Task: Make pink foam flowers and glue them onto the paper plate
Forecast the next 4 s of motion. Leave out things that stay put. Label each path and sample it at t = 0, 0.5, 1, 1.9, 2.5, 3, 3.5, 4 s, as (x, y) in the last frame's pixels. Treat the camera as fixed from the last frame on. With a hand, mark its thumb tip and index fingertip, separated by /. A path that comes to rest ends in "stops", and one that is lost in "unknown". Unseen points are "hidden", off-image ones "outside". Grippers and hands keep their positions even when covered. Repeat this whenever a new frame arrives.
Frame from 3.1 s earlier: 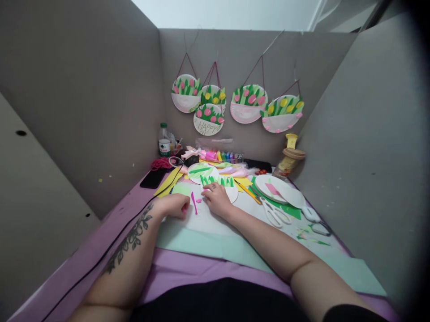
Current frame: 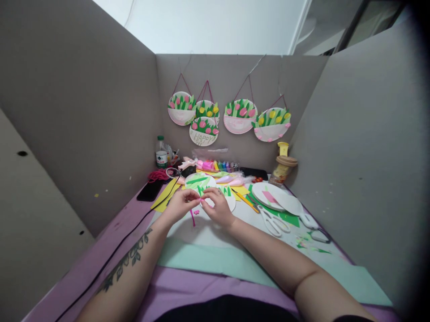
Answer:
left hand: (203, 201)/(200, 201) (202, 200)/(199, 200) (184, 199)/(184, 196) (175, 184)/(198, 183) (172, 185)/(193, 182) (178, 186)/(198, 184) (204, 196)/(201, 204) (203, 198)/(200, 204)
right hand: (203, 200)/(202, 200) (207, 197)/(206, 199) (203, 198)/(201, 198) (189, 218)/(184, 204) (188, 217)/(182, 207) (191, 206)/(187, 207) (206, 196)/(203, 197) (204, 198)/(202, 197)

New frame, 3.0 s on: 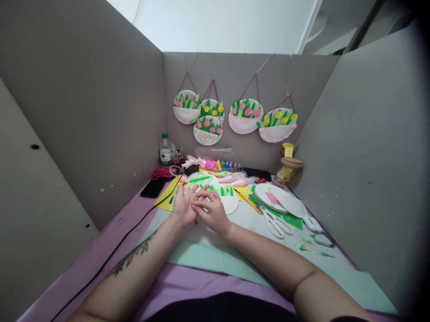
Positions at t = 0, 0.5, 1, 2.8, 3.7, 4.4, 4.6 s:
left hand: (181, 183)/(201, 183) (207, 195)/(204, 202) (207, 196)/(204, 202) (190, 204)/(185, 205) (183, 185)/(203, 186) (180, 183)/(204, 183) (179, 183)/(203, 181)
right hand: (194, 204)/(190, 205) (209, 194)/(207, 195) (207, 196)/(205, 195) (216, 187)/(214, 189) (196, 210)/(188, 205) (193, 218)/(187, 205) (193, 217)/(187, 204)

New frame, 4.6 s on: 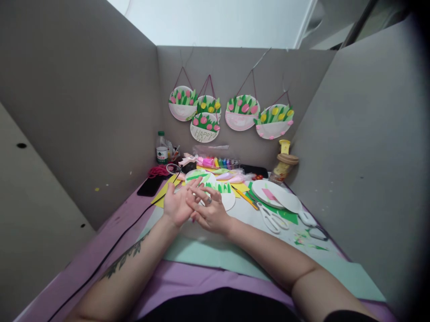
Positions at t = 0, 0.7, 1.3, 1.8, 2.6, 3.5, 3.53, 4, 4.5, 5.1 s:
left hand: (175, 181)/(199, 179) (173, 181)/(196, 178) (179, 182)/(200, 181) (175, 181)/(194, 179) (178, 182)/(196, 179) (178, 180)/(195, 178) (177, 180)/(195, 177) (178, 181)/(197, 179) (174, 181)/(193, 178) (186, 180)/(205, 179)
right hand: (189, 215)/(184, 202) (189, 215)/(185, 202) (192, 210)/(188, 199) (190, 218)/(185, 206) (189, 218)/(184, 203) (192, 216)/(188, 201) (193, 215)/(188, 202) (190, 217)/(186, 204) (191, 218)/(185, 206) (198, 217)/(192, 205)

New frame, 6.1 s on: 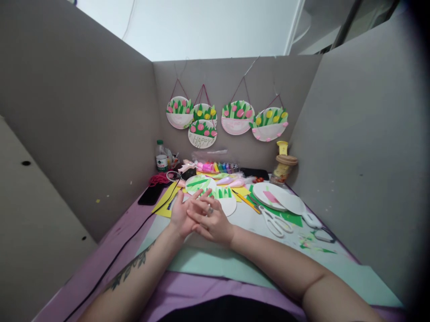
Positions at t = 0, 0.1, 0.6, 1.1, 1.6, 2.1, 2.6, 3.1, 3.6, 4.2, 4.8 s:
right hand: (195, 225)/(189, 214) (196, 223)/(190, 212) (194, 227)/(189, 212) (192, 229)/(187, 215) (193, 228)/(187, 215) (192, 226)/(187, 214) (190, 228)/(186, 213) (188, 233)/(185, 214) stops

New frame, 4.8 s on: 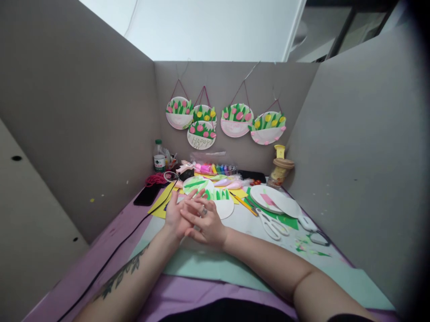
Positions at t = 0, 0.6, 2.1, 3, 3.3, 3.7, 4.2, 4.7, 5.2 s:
right hand: (183, 235)/(182, 213) (183, 236)/(182, 214) (184, 232)/(184, 209) (184, 235)/(182, 214) (184, 238)/(182, 214) (184, 238)/(182, 213) (187, 234)/(183, 214) (186, 235)/(182, 214) (190, 229)/(184, 214)

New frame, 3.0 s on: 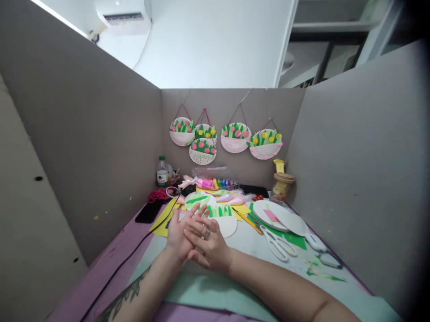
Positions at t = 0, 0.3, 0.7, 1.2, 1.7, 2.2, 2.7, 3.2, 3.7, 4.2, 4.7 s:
right hand: (188, 255)/(186, 231) (188, 257)/(186, 231) (187, 257)/(185, 230) (190, 253)/(186, 231) (190, 254)/(186, 231) (194, 247)/(188, 231) (191, 252)/(186, 231) (191, 251)/(186, 232) (189, 250)/(185, 228) (189, 251)/(184, 231) (192, 249)/(185, 232)

